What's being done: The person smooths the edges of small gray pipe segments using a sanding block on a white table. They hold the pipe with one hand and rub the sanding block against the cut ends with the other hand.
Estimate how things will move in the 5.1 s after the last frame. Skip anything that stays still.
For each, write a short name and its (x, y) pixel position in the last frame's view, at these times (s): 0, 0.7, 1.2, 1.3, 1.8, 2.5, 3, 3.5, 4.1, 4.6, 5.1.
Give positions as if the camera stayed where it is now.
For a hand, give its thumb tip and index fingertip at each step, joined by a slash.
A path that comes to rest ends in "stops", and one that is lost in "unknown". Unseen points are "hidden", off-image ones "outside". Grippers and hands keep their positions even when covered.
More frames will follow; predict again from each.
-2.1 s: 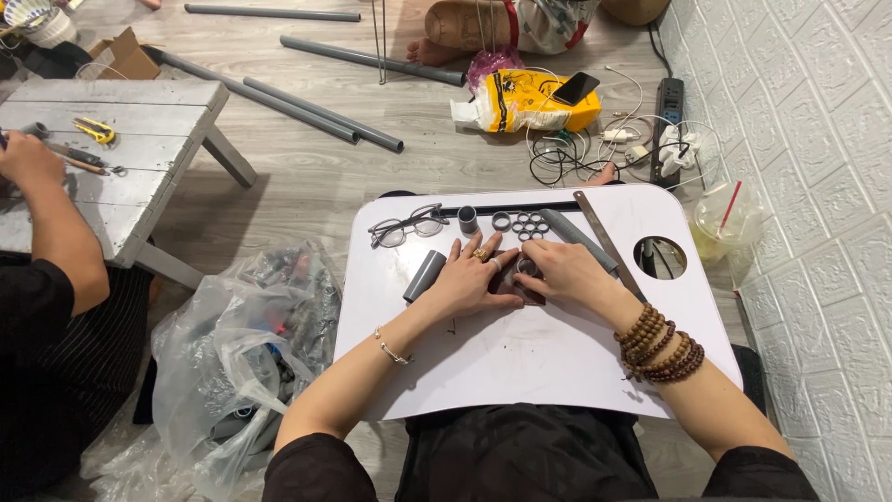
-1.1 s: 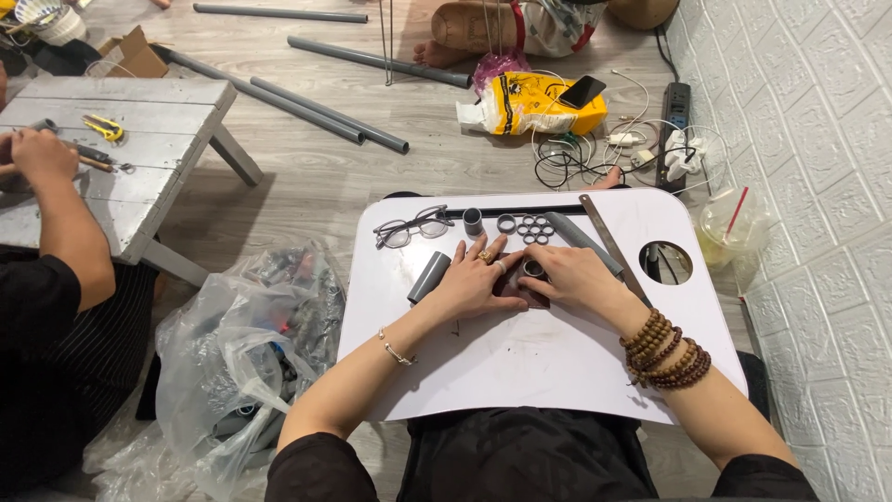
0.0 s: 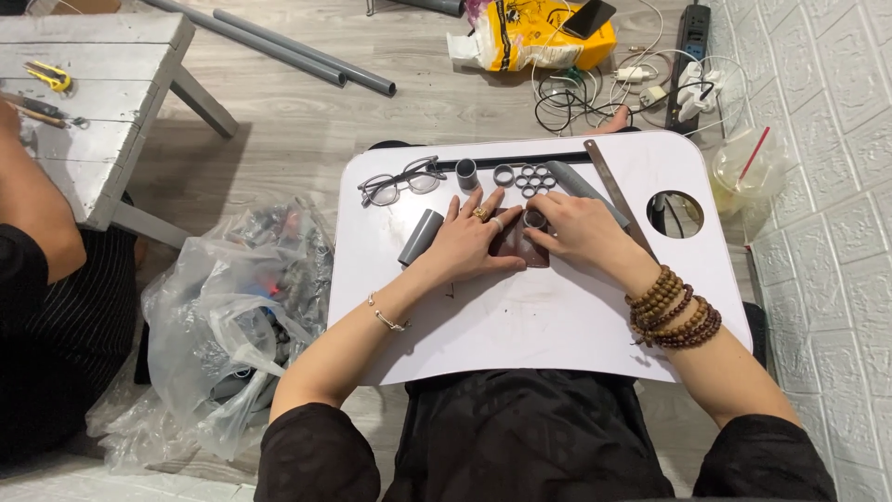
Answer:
short gray pipe ring: (535, 219) (532, 225) (529, 231) (533, 229) (526, 230) (527, 230) (527, 232) (526, 235) (530, 226) (526, 231) (525, 235)
right hand: (527, 233)/(533, 208) (525, 238)/(537, 216) (521, 246)/(534, 223) (526, 241)/(539, 218) (516, 246)/(533, 224) (516, 242)/(535, 224) (516, 244)/(536, 225) (515, 250)/(536, 229) (518, 239)/(542, 222) (510, 248)/(532, 227) (509, 253)/(533, 234)

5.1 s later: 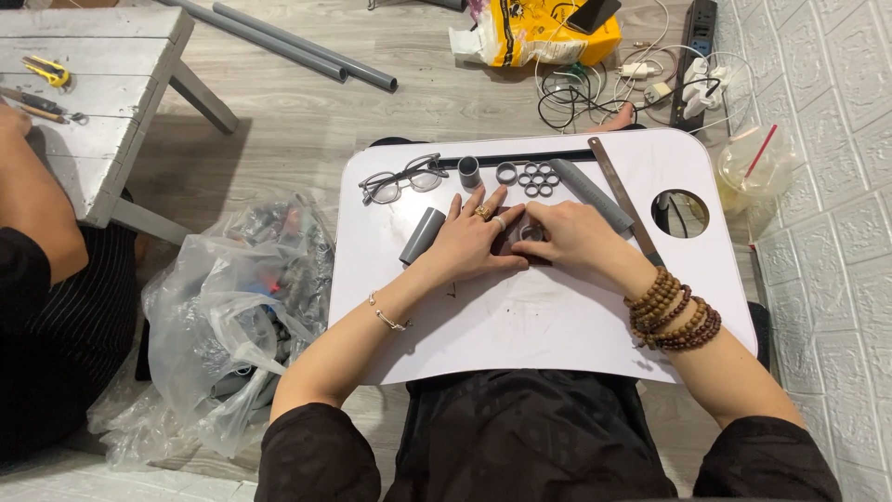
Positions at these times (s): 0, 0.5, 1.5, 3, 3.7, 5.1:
right hand: (513, 251)/(537, 231) (521, 237)/(547, 219) (527, 234)/(539, 212) (522, 241)/(531, 219) stops

